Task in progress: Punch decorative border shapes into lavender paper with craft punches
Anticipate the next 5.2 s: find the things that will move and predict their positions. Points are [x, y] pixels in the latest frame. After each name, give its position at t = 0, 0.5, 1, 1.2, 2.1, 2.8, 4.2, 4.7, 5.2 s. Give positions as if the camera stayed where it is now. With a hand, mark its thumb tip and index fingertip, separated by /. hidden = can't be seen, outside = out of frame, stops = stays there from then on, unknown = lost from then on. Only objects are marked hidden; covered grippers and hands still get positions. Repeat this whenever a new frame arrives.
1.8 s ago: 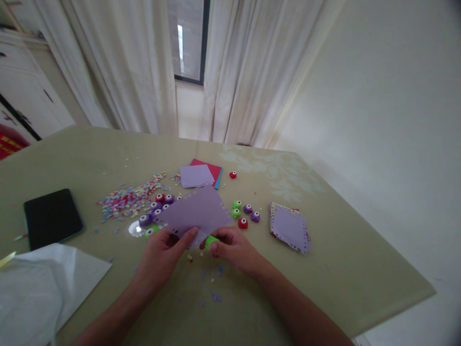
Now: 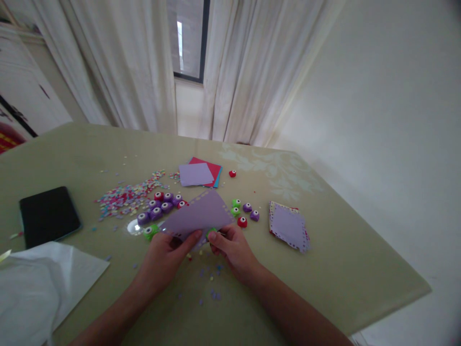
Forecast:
lavender paper sheet with punched border: [198, 217] [198, 218] [198, 218] [198, 218] [199, 218] [199, 218] [209, 235] [195, 216] [197, 215]
green craft punch: [212, 235] [211, 235] [211, 234] [212, 234] [212, 233] [212, 237] [230, 221] [231, 224] [242, 208]
right hand: [208, 234]/[209, 241] [209, 232]/[213, 244] [209, 233]/[212, 243] [208, 233]/[212, 244] [209, 233]/[213, 244] [209, 230]/[210, 244] [230, 220]/[221, 221] [238, 222]/[222, 218] [235, 206]/[240, 199]

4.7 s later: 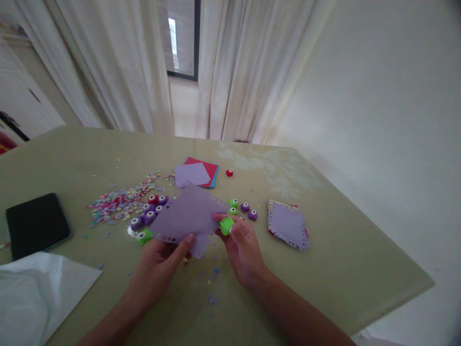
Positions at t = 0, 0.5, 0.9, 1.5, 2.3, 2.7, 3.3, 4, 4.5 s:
green craft punch: [226, 226] [239, 208] hidden hidden [206, 246] [206, 239] stops
left hand: [199, 237]/[192, 252] [195, 235]/[186, 253] [196, 241]/[190, 256] [194, 236]/[193, 238] [192, 231]/[184, 242] [194, 235]/[188, 249] [194, 234]/[188, 251] [197, 236]/[190, 255] [193, 233]/[189, 251]
right hand: [233, 224]/[218, 220] [232, 207]/[238, 199] [221, 221]/[223, 220] [215, 237]/[218, 237] [195, 260]/[199, 237] [200, 241]/[201, 238] [198, 240]/[200, 239] [199, 240]/[201, 235] [205, 231]/[205, 239]

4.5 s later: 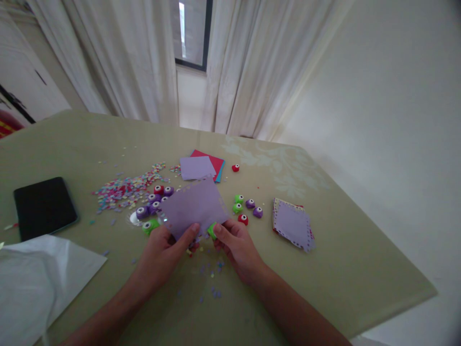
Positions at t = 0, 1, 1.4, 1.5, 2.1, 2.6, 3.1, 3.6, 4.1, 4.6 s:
lavender paper sheet with punched border: [194, 210] [199, 211] [194, 209] [195, 209] [213, 224] [238, 297] [201, 217] [190, 210] [191, 212] [188, 215]
green craft punch: [212, 231] [213, 233] [224, 223] [239, 209] [243, 207] stops
green craft punch: [150, 227] [150, 227] [150, 227] [150, 227] [150, 227] [150, 227] [184, 230] [221, 234] stops
left hand: [199, 226]/[195, 244] [203, 227]/[197, 244] [198, 225]/[193, 241] [198, 224]/[192, 241] [208, 234]/[204, 254] [220, 302]/[228, 298] [199, 226]/[200, 237] [203, 229]/[196, 233] [202, 229]/[200, 238] [203, 233]/[200, 245]
right hand: [212, 226]/[210, 234] [202, 238]/[201, 234] [217, 223]/[218, 219] [231, 208]/[233, 205] [246, 203]/[243, 194] [155, 245]/[150, 220] [201, 229]/[203, 228] [210, 245]/[212, 229] [212, 240]/[212, 233] [211, 245]/[211, 230]

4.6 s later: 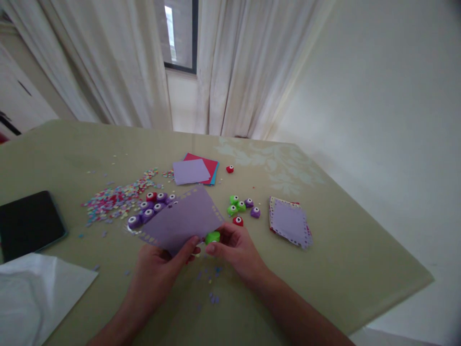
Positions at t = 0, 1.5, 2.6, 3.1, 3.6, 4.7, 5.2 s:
lavender paper sheet with punched border: [181, 221] [189, 223] [200, 222] [187, 215] [193, 219] stops
green craft punch: [212, 238] [212, 237] [227, 226] [207, 244] [214, 240] [216, 235] [225, 228]
left hand: [198, 238]/[195, 251] [203, 242]/[200, 251] [209, 245]/[205, 249] [191, 230]/[187, 241] [197, 236]/[186, 251] [199, 238]/[188, 255] [198, 237]/[185, 257]
right hand: [205, 250]/[206, 235] [206, 235]/[209, 244] [229, 223]/[219, 220] [201, 247]/[198, 250] [206, 241]/[206, 245] [210, 234]/[212, 244] [228, 217]/[223, 230]

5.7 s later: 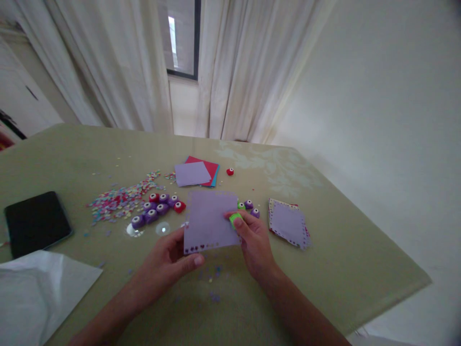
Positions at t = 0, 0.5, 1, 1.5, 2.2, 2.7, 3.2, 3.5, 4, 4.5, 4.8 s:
lavender paper sheet with punched border: [212, 221] [178, 211] [186, 214] [194, 223] [192, 223] [195, 223] stops
green craft punch: [236, 220] [223, 233] [214, 237] [211, 246] [213, 238] stops
left hand: [208, 255]/[209, 243] [190, 226]/[185, 251] [194, 232]/[193, 239] [195, 233]/[195, 239] [196, 234]/[196, 239] [199, 237]/[197, 244] [200, 237]/[198, 241] [199, 237]/[199, 243] [199, 237]/[198, 242] [200, 237]/[198, 245] [200, 238]/[197, 249]
right hand: [232, 217]/[225, 218] [221, 232]/[211, 231] [211, 238]/[208, 246] [205, 250]/[200, 248] [210, 238]/[207, 245] [210, 237]/[210, 244] [214, 233]/[210, 243] [213, 235]/[209, 245] [212, 234]/[209, 246] [211, 237]/[207, 248] [208, 239]/[208, 250]

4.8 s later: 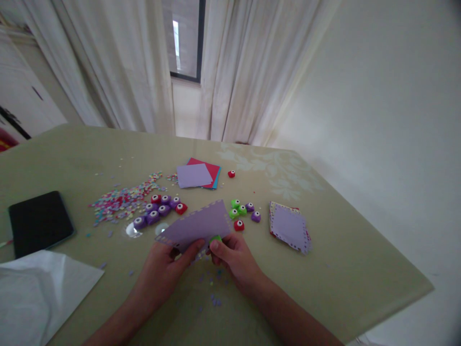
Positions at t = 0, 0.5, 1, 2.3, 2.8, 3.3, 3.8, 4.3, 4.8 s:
lavender paper sheet with punched border: [197, 226] [199, 225] [196, 223] [202, 223] [207, 216] [188, 221] [193, 216] [201, 223] [202, 223]
green craft punch: [215, 242] [216, 242] [215, 242] [235, 228] [238, 228] [224, 241] [212, 246] stops
left hand: [202, 240]/[198, 252] [203, 241]/[204, 245] [202, 238]/[199, 249] [200, 240]/[192, 250] [206, 248]/[200, 227] [197, 237]/[189, 256] [189, 226]/[188, 226] [195, 233]/[192, 239] [196, 234]/[192, 244]
right hand: [210, 241]/[209, 252] [208, 242]/[212, 257] [210, 239]/[210, 253] [237, 225]/[222, 224] [242, 226]/[227, 218] [222, 250]/[209, 231] [212, 248]/[200, 253] [219, 238]/[213, 254] [213, 235]/[209, 248]

